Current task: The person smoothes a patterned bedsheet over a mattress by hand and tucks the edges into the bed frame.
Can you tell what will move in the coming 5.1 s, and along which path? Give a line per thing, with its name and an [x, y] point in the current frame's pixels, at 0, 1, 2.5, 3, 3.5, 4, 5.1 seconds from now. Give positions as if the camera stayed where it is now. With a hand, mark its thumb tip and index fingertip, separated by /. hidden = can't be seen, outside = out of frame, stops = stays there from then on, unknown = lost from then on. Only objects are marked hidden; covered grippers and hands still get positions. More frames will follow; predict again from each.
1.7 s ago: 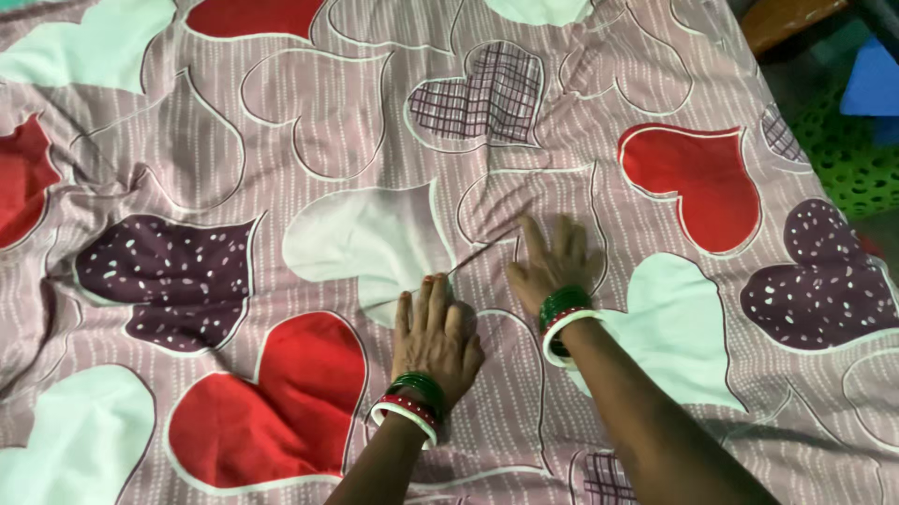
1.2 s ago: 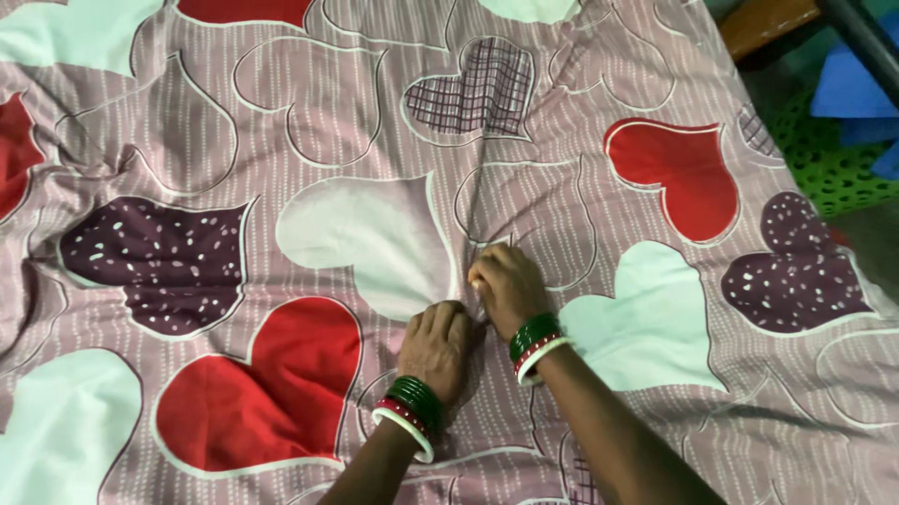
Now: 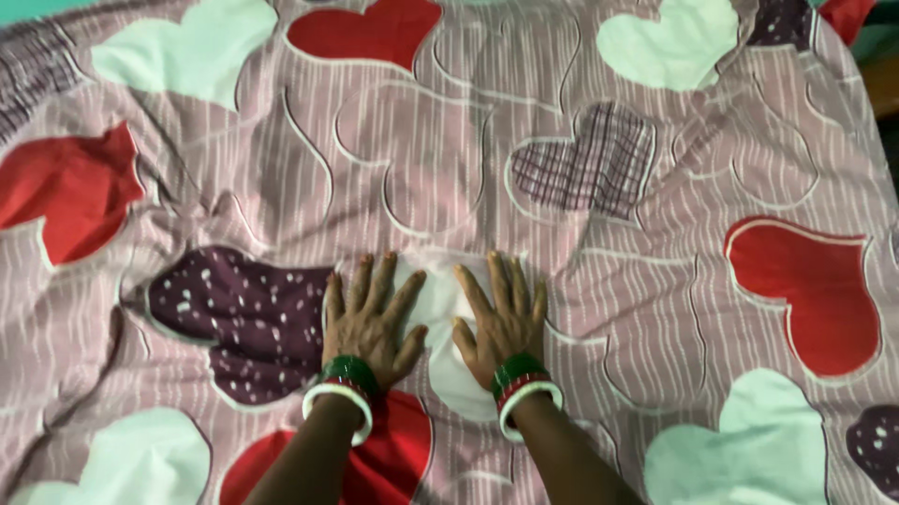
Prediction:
pink heart-patterned bedsheet: [442, 252] [396, 247] [241, 196] [213, 196] [199, 180] [167, 183] [157, 187]
left hand: [421, 331]/[417, 271] [375, 324]/[371, 257] [275, 196]/[270, 147] [188, 177]/[166, 134] [156, 168]/[156, 145] [204, 155]/[192, 117] [184, 170]/[167, 135]
right hand: [458, 325]/[464, 264] [376, 250]/[378, 206] [284, 166]/[289, 131] [276, 172]/[294, 135] [281, 175]/[297, 140] [212, 173]/[222, 136] [204, 155]/[204, 114]

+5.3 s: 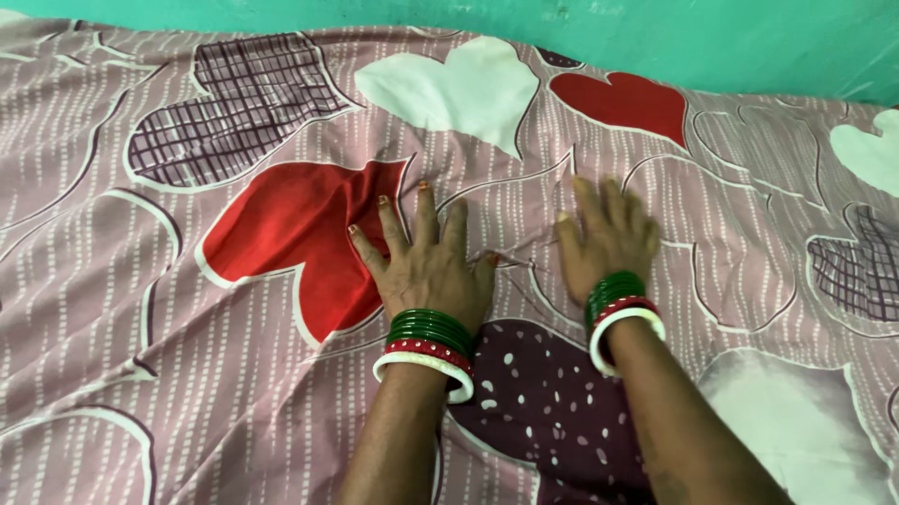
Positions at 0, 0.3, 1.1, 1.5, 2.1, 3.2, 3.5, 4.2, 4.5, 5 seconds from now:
pink heart-patterned bedsheet: [449, 274] [442, 274] [431, 295] [416, 307] [337, 277] [146, 230] [118, 220] [127, 207] [103, 228] [168, 282]
left hand: [492, 258]/[458, 195] [485, 255]/[442, 192] [523, 255]/[498, 211] [372, 268]/[330, 199] [296, 258]/[257, 197] [197, 205]/[159, 146] [208, 215]/[162, 142] [205, 215]/[166, 142] [207, 214]/[158, 139] [221, 213]/[188, 170]
right hand: [562, 218]/[579, 177] [651, 232]/[673, 196] [497, 276]/[513, 234] [493, 295]/[505, 241] [487, 275]/[491, 224] [225, 184]/[201, 129] [262, 122]/[236, 78] [270, 78]/[279, 37] [253, 171]/[245, 112] [265, 183]/[247, 153]

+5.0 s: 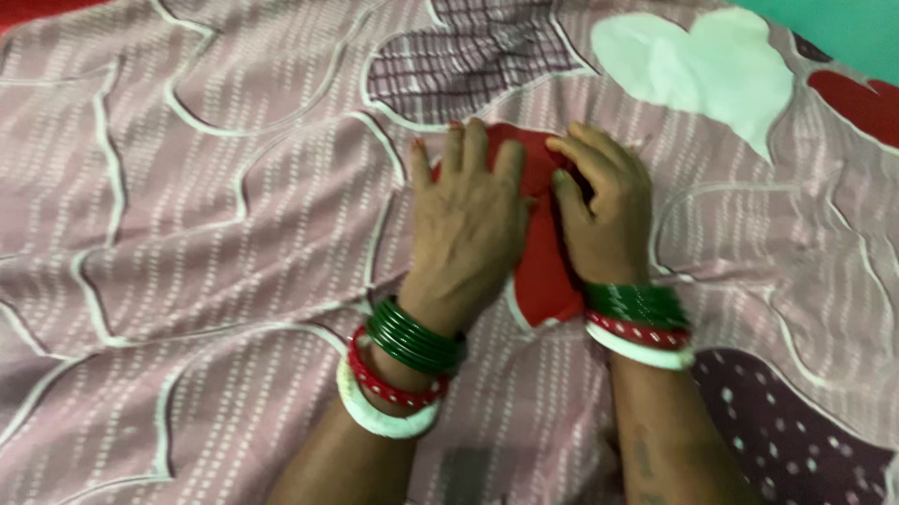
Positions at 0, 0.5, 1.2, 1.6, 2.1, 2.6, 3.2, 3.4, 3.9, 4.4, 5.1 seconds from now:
pink heart-patterned bedsheet: [442, 252] [489, 277] [472, 265] [466, 263] [466, 261] [497, 257] [522, 250] [516, 249] [532, 258] [524, 246] [499, 215]
left hand: [529, 200]/[510, 149] [511, 202]/[500, 166] [484, 188]/[482, 174] [482, 186]/[480, 175] [417, 153]/[409, 150] [488, 180]/[473, 158] [480, 146]/[480, 131] [613, 211]/[609, 164] [571, 196]/[545, 123] [601, 239]/[593, 166] [596, 241]/[592, 165]
right hand: [560, 175]/[555, 140] [581, 191]/[606, 141] [580, 190]/[605, 146] [590, 186]/[593, 164] [508, 202]/[514, 152] [560, 196]/[586, 143] [578, 232]/[595, 180] [584, 219]/[599, 177] [592, 222]/[608, 180] [622, 189]/[626, 135] [639, 132]/[658, 81]

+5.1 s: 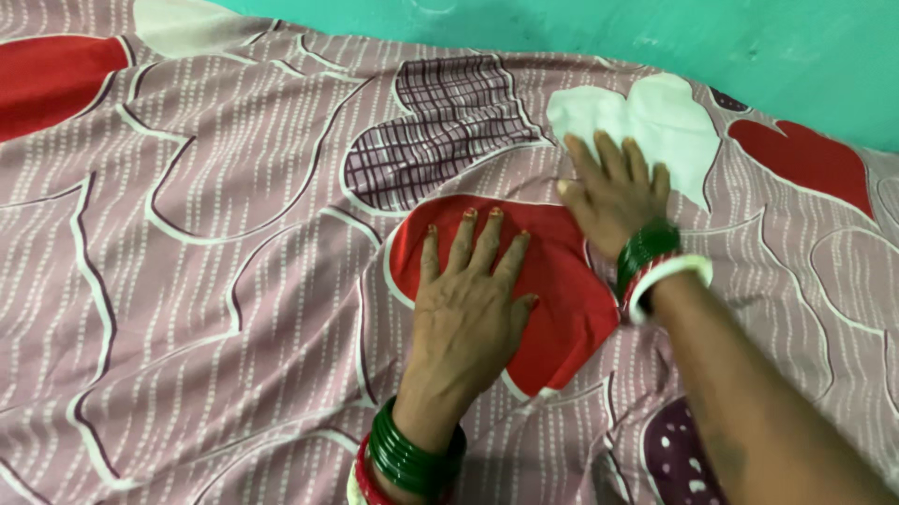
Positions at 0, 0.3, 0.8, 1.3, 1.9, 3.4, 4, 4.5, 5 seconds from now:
pink heart-patterned bedsheet: [442, 281] [462, 305] [498, 346] [506, 369] [483, 417] [396, 409] [409, 415] [430, 404] [478, 418]
left hand: [532, 302]/[519, 232] [519, 294]/[514, 227] [570, 309]/[547, 253] [589, 339]/[578, 278] [541, 334]/[527, 283] [524, 338]/[492, 279] [484, 345]/[440, 296] [495, 356]/[458, 326] [464, 373]/[454, 350]
right hand: [563, 186]/[574, 137] [553, 293]/[554, 236] [553, 360]/[568, 306] [559, 355]/[566, 307] [528, 354]/[542, 306] [587, 378]/[605, 315] [479, 476]/[477, 416] [613, 381]/[641, 331] [613, 385]/[643, 335]

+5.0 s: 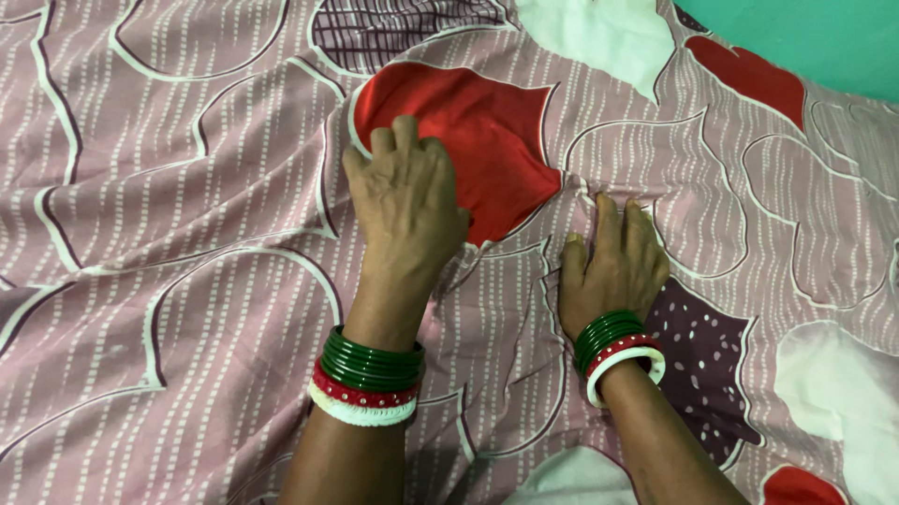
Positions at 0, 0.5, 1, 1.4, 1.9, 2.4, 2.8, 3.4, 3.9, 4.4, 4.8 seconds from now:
pink heart-patterned bedsheet: [449, 252] [429, 252] [442, 251] [425, 242] [444, 234] [487, 254] [557, 281] [534, 266] [519, 301] [506, 302] [457, 252]
left hand: [442, 204]/[435, 180] [426, 190]/[429, 197] [424, 179]/[414, 191] [516, 190]/[501, 148] [456, 153]/[438, 101] [459, 205]/[438, 133] [465, 225]/[454, 153] [486, 226]/[475, 143] [477, 210]/[464, 128] [494, 246]/[473, 162] [448, 238]/[439, 155]
right hand: [573, 239]/[606, 195] [574, 243]/[607, 199] [465, 305]/[473, 232] [537, 241]/[554, 182] [498, 242]/[520, 179] [508, 249]/[539, 185] [523, 305]/[540, 233] [576, 318]/[597, 248] [579, 295]/[603, 227] [596, 334]/[621, 264] [578, 335]/[602, 263]

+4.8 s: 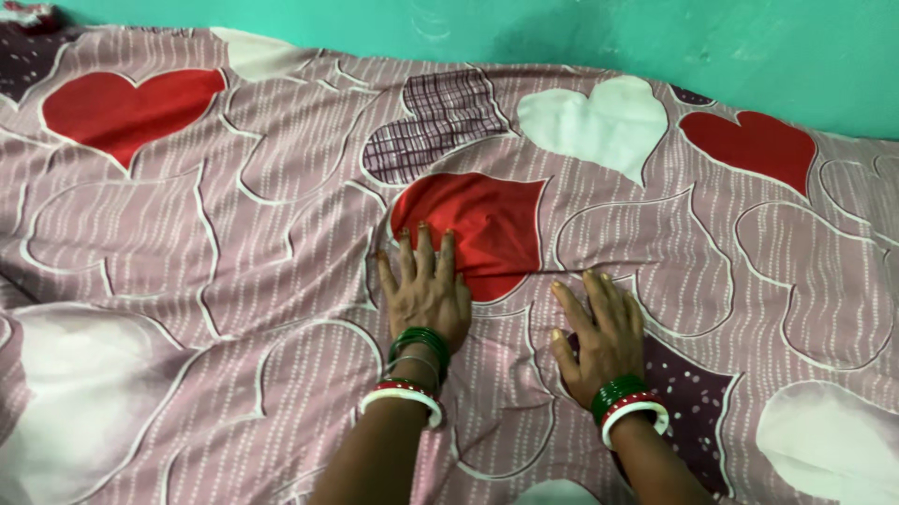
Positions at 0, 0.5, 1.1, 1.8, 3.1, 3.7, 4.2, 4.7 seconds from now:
pink heart-patterned bedsheet: [464, 288] [469, 240] [492, 233] [439, 245] [311, 239] [319, 248] [314, 231] [260, 196]
left hand: [460, 279]/[445, 229] [463, 265]/[442, 210] [471, 266]/[450, 209] [468, 273]/[450, 214] [163, 191]/[151, 183] [229, 198]/[220, 152] [211, 200]/[202, 156] [199, 205]/[185, 151]
right hand: [555, 333]/[559, 282] [555, 313]/[559, 259] [561, 309]/[568, 255] [483, 287]/[486, 226] [478, 280]/[481, 224] [479, 279]/[481, 224] [480, 279]/[482, 225] [432, 176]/[451, 135]

